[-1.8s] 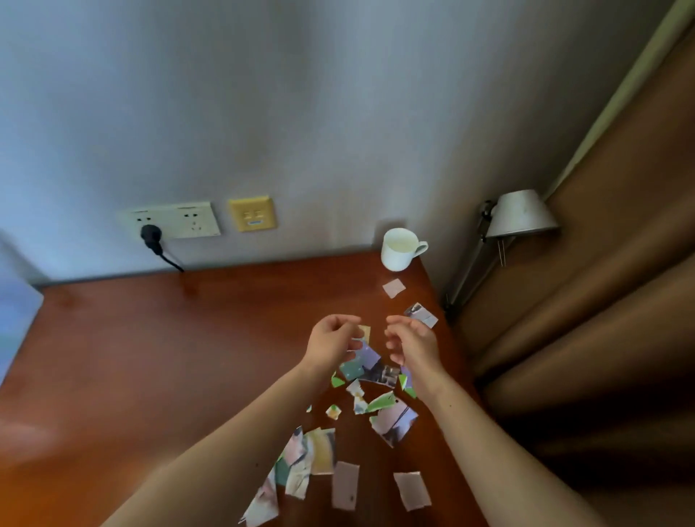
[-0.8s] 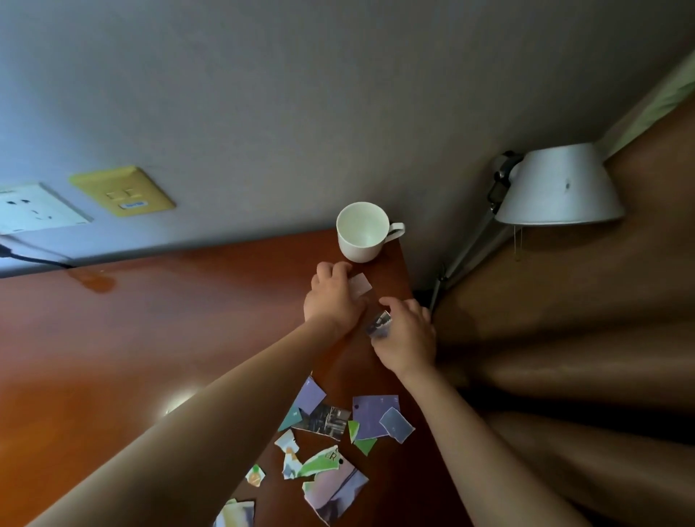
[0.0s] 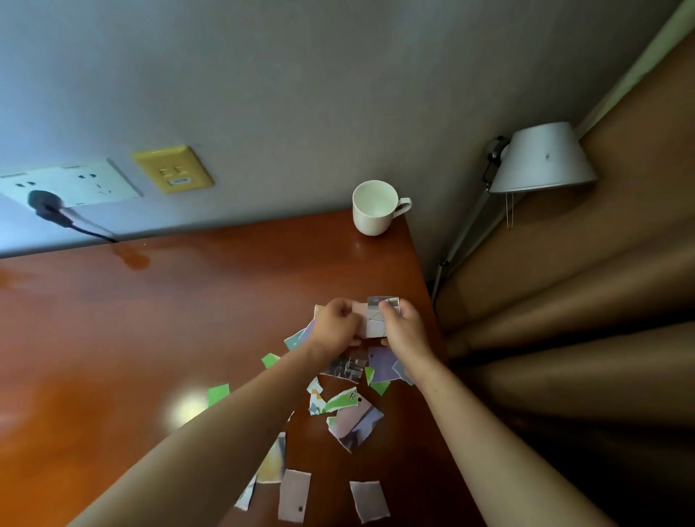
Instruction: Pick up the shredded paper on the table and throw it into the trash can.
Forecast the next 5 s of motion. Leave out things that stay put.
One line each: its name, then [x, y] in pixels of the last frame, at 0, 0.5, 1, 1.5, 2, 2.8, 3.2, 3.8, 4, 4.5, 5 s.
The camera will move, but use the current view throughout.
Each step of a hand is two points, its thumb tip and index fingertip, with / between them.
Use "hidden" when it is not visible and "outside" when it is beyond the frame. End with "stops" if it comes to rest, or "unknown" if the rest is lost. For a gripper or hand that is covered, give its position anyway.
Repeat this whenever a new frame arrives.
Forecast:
bunch of pale pink and printed paper scraps: [375, 317] [354, 363] [339, 369] [346, 393] [349, 405] [292, 347] [301, 349] [298, 352] [286, 346] [216, 388] outside
bunch of purple paper scraps: [383, 363] [383, 363] [377, 364] [380, 372] [379, 378] [330, 337] [318, 338] [327, 336] [329, 334] [262, 367] [42, 459]
left hand: [353, 315]/[358, 313] [343, 353]/[353, 350] [348, 352]/[344, 372] [354, 423]/[345, 372] [356, 402]/[343, 393] [298, 345]/[285, 336] [308, 368]/[288, 335] [298, 338]/[290, 346] [286, 329]/[276, 342] [216, 363]/[209, 378] outside
right hand: [381, 304]/[377, 306] [396, 362]/[387, 337] [375, 385]/[378, 339] [380, 390]/[391, 352] [377, 390]/[387, 371] [327, 347]/[335, 333] [326, 346]/[316, 324] [328, 336]/[328, 331] [328, 330]/[327, 327] [250, 355]/[252, 351] [24, 458]/[22, 441]

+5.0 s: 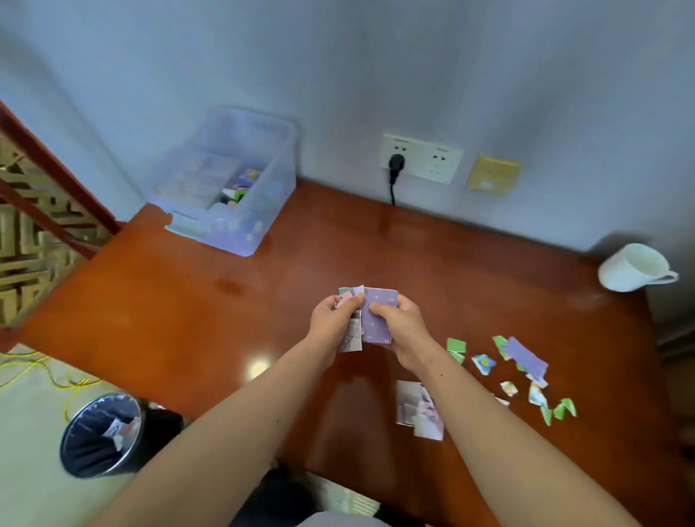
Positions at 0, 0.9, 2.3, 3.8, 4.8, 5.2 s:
bunch of pale pink and printed paper scraps: [350, 319] [78, 360] [86, 442] hidden hidden hidden
bunch of purple paper scraps: [378, 315] [137, 330] [128, 417] [118, 432] stops
left hand: [362, 298]/[358, 305] [68, 328]/[82, 334] [72, 427]/[85, 431] [62, 418]/[67, 405] [339, 347]/[350, 339] [388, 372]/[396, 367]
right hand: [370, 308]/[370, 298] [85, 340]/[95, 327] [95, 420]/[103, 415] [84, 398]/[72, 389] [381, 351]/[376, 340] [427, 385]/[425, 371]

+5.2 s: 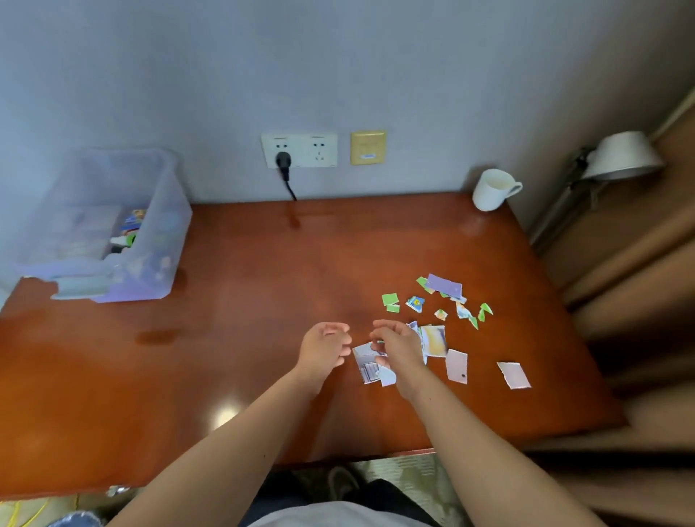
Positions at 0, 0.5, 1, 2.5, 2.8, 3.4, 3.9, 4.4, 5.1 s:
bunch of printed and teal paper scraps: [375, 364] [375, 364] [375, 364] [389, 336] [382, 337] [377, 370] [373, 379] [372, 351] [403, 334]
bunch of yellow and green paper scraps: [433, 340] [433, 340] [433, 340] [411, 331] [427, 329] hidden hidden hidden hidden
left hand: [342, 339]/[348, 332] [349, 333]/[354, 328] [365, 350]/[368, 337] [399, 334]/[390, 331] [370, 334]/[385, 325] [393, 383]/[376, 353] [380, 374]/[366, 358] [365, 340]/[377, 334] [418, 320]/[410, 321]
right hand: [378, 334]/[372, 324] [386, 336]/[384, 327] [398, 343]/[406, 323] [407, 333]/[406, 322] [419, 311]/[419, 317] [393, 361]/[389, 348] [380, 364]/[386, 360] [402, 335]/[401, 339] [434, 336]/[437, 322]

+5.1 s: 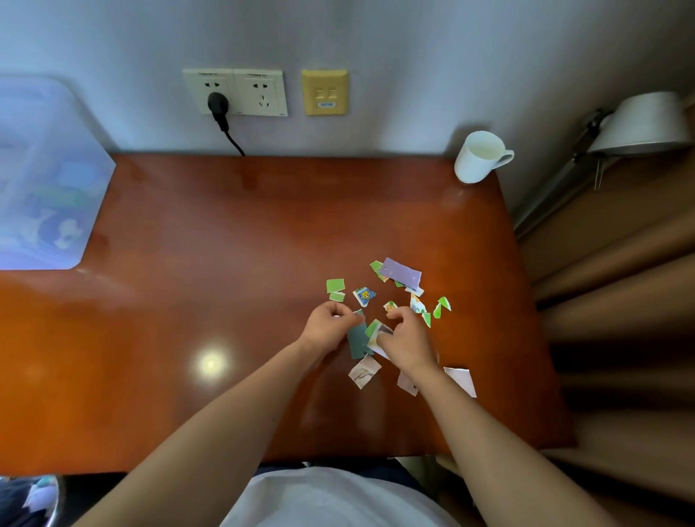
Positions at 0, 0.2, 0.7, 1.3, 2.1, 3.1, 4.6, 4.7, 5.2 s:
bunch of printed and teal paper scraps: [344, 330] [353, 325] [352, 331] [308, 324] [21, 376] outside [47, 493] stops
bunch of yellow and green paper scraps: hidden [378, 335] [374, 339] [328, 325] [33, 361] outside [38, 502] stops
left hand: [360, 317]/[348, 319] [364, 337]/[353, 307] [358, 327]/[345, 319] [301, 316]/[299, 318] outside outside outside outside outside
right hand: [378, 335]/[384, 318] [377, 342]/[387, 315] [377, 330]/[389, 340] [333, 324]/[328, 324] outside outside outside outside outside

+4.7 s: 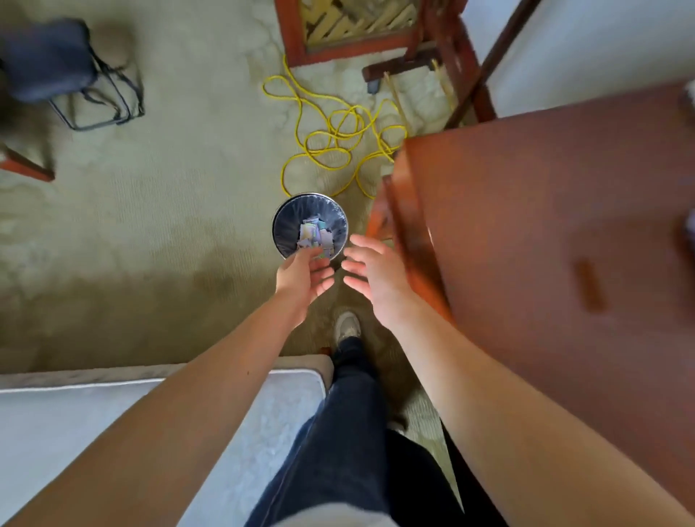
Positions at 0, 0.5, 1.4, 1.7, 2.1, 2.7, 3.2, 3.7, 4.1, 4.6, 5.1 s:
left hand: [317, 254]/[326, 255] [497, 389]/[514, 396] outside outside outside outside outside outside outside outside outside
right hand: [350, 253]/[347, 239] [563, 441]/[562, 408] outside outside outside outside outside outside outside outside outside

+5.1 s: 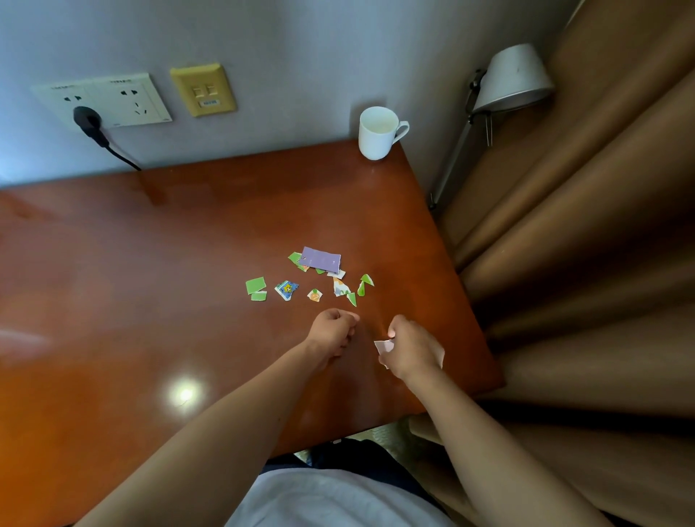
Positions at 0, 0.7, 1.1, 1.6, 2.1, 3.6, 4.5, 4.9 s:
bunch of white paper scraps: hidden hidden [337, 326] [307, 306] [277, 290] [277, 274] [286, 293] [284, 293]
pink paper scrap with dot: [384, 348] [389, 349] [351, 325] [317, 312] [277, 292] [277, 273] [285, 293] [284, 292]
plain pink paper scrap: [388, 356] [390, 357] [352, 325] [312, 306] [278, 293] [278, 274] [286, 293] [284, 293]
purple paper strip: [320, 260] [320, 260] [320, 260] [320, 260] [318, 257] [316, 267] [311, 286] [314, 288]
left hand: [353, 317]/[357, 323] [356, 324]/[363, 326] [333, 292]/[358, 308] [289, 280]/[314, 284] [285, 258]/[279, 274] [287, 268]/[279, 277] [284, 298]/[273, 300] [287, 295]/[275, 299]
right hand: [381, 350]/[392, 332] [383, 341]/[398, 343] [341, 317]/[341, 315] [324, 287]/[308, 281] [320, 266]/[321, 250] [321, 265]/[318, 269] [313, 295]/[320, 290] [314, 299]/[319, 289]

